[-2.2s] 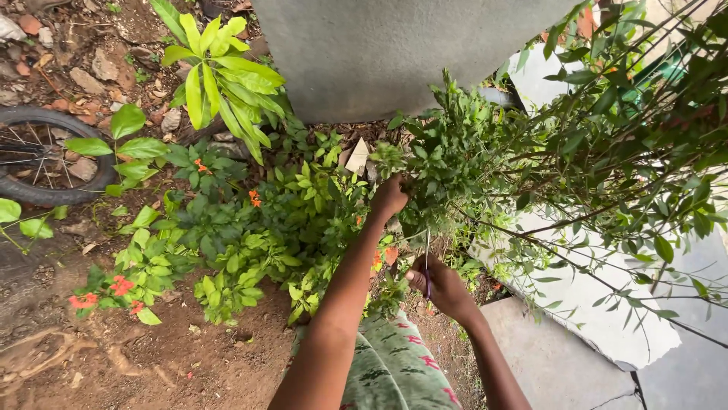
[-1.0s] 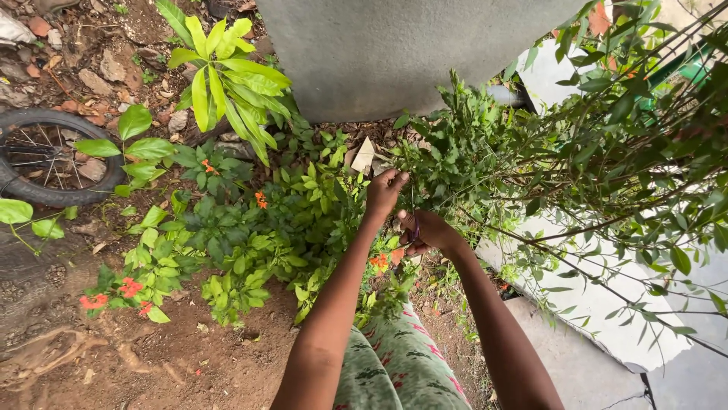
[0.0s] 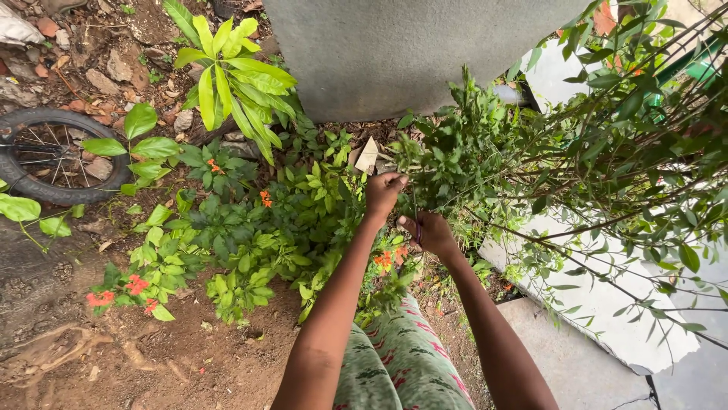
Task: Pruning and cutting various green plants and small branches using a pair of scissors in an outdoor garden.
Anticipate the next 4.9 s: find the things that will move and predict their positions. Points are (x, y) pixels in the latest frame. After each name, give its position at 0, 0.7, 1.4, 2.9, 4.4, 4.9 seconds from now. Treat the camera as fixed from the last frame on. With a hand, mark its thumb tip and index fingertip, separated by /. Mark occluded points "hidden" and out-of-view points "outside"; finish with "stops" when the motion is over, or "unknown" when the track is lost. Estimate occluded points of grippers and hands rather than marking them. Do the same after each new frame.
purple-handled scissors: (416, 224) (416, 235) (417, 241) (413, 254) (448, 202) (447, 212)
left hand: (406, 178)/(405, 178) (375, 126)/(348, 126) (409, 189)/(417, 172) (441, 195)/(446, 186) (415, 199)/(412, 203) (431, 201)/(427, 204)
right hand: (400, 218)/(406, 229) (399, 235)/(412, 246) (402, 238)/(410, 246) (403, 253)/(413, 257) (437, 207)/(448, 193) (437, 216)/(450, 197)

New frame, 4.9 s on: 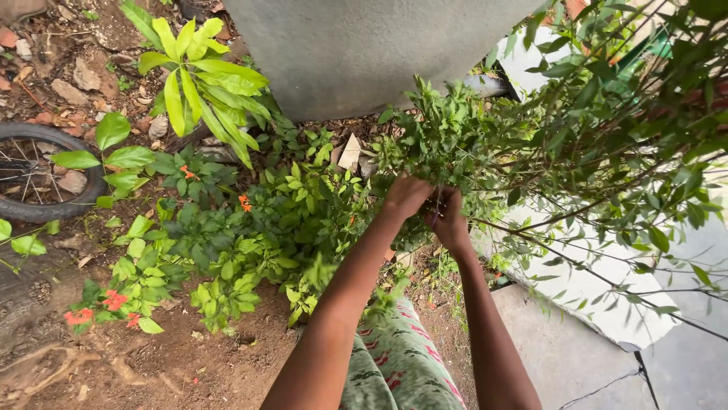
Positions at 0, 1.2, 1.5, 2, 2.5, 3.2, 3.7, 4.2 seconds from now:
purple-handled scissors: (437, 207) hidden hidden hidden hidden (418, 206) stops
left hand: (420, 196)/(417, 199) (401, 179)/(402, 178) (402, 183)/(403, 180) (404, 188)/(409, 186) (403, 187)/(413, 183) (403, 175)/(405, 173) (426, 199)/(410, 199) (396, 189)/(398, 195)
right hand: (427, 212)/(439, 191) (413, 232)/(430, 227) (407, 230)/(431, 229) (406, 234)/(431, 234) (423, 227)/(430, 230) (425, 229)/(437, 227) stops

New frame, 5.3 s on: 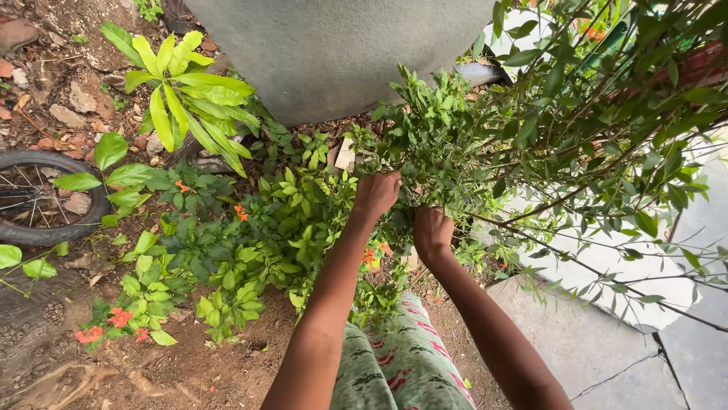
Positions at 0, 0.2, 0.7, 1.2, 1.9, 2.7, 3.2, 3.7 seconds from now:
purple-handled scissors: hidden hidden hidden hidden hidden (431, 242) (433, 236) (451, 268)
left hand: (391, 184)/(396, 179) (395, 181)/(395, 181) (402, 188)/(402, 185) (389, 164)/(392, 178) (336, 124)/(327, 119) (350, 242)/(344, 221) (404, 269)/(397, 239) (410, 253)/(412, 232)
right hand: (423, 220)/(427, 223) (424, 218)/(427, 221) (423, 224)/(431, 219) (425, 223)/(427, 222) (414, 212)/(426, 216) (415, 237)/(425, 238) (414, 239)/(420, 242) (426, 284)/(446, 279)

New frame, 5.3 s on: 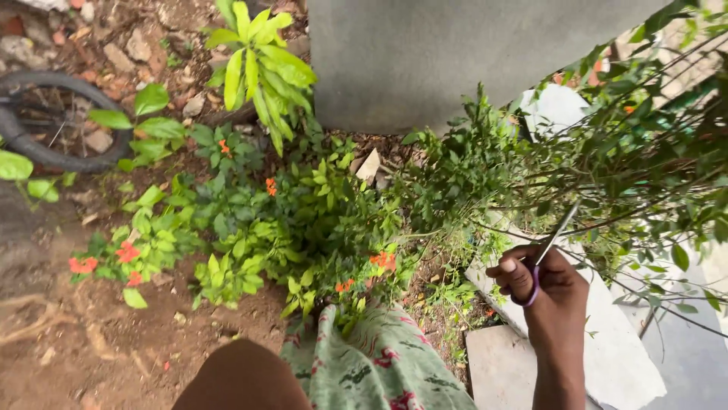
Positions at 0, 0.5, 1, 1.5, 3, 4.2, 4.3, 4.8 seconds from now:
purple-handled scissors: (543, 257) (538, 245) (471, 241) (436, 271) (387, 236) (384, 250) stops
right hand: (508, 261)/(508, 259) (504, 251)/(506, 249) (446, 249)/(451, 244) (420, 271)/(423, 269) (372, 242)/(386, 238) (374, 250)/(371, 261) (378, 245)/(369, 260) (372, 251)/(373, 242)

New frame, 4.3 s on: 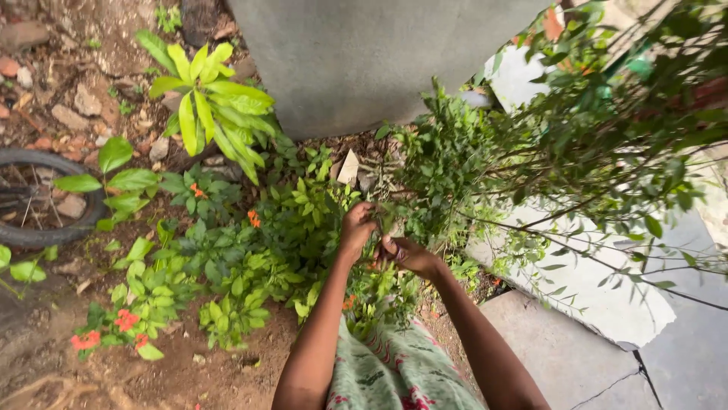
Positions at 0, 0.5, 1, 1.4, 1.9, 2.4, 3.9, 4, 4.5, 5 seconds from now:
purple-handled scissors: (391, 245) (390, 244) (383, 247) (380, 243) (369, 238) (387, 231) (487, 299) (492, 297) (517, 296) (605, 379)
left hand: (376, 223)/(377, 207) (375, 210)/(373, 207) (367, 207)/(365, 208) (365, 207)/(362, 205) (363, 203)/(361, 208) (342, 164)/(329, 149) (460, 250)/(462, 236) (465, 253)/(466, 240) (496, 279)/(498, 268) (641, 379)/(633, 370)
right hand: (382, 241)/(375, 257) (376, 247)/(376, 236) (375, 235)/(365, 253) (371, 227)/(364, 248) (359, 250)/(358, 248) (379, 221)/(379, 239) (466, 296)/(465, 305) (474, 293)/(471, 301) (499, 292)/(498, 303) (596, 371)/(592, 382)

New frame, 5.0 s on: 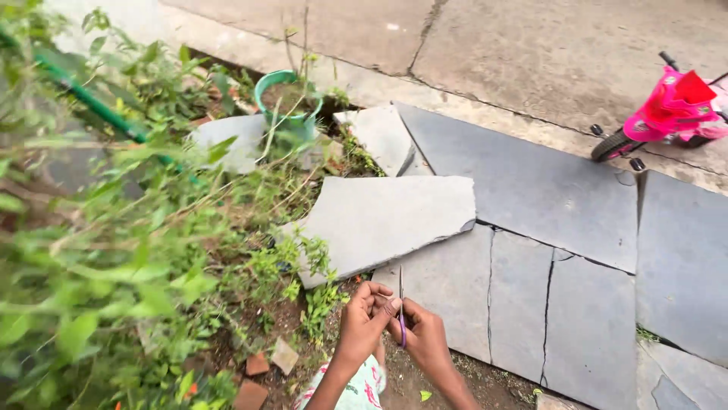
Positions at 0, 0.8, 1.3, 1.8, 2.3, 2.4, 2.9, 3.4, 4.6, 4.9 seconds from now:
purple-handled scissors: (402, 312) (494, 153) (490, 95) (496, 52) (485, 15) (482, 9) outside outside (394, 53) (356, 93)
left hand: (398, 300)/(395, 296) (499, 110)/(495, 109) (494, 58)/(489, 58) (500, 14)/(496, 15) outside outside (436, 5)/(433, 8) (433, 2)/(428, 9) (397, 90)/(402, 94) (357, 128)/(359, 134)
right hand: (389, 316)/(398, 323) (482, 155)/(492, 158) (482, 97)/(491, 96) (489, 53)/(494, 51) (478, 16)/(481, 16) (476, 11)/(478, 10) outside outside (404, 53)/(396, 50) (366, 97)/(362, 94)

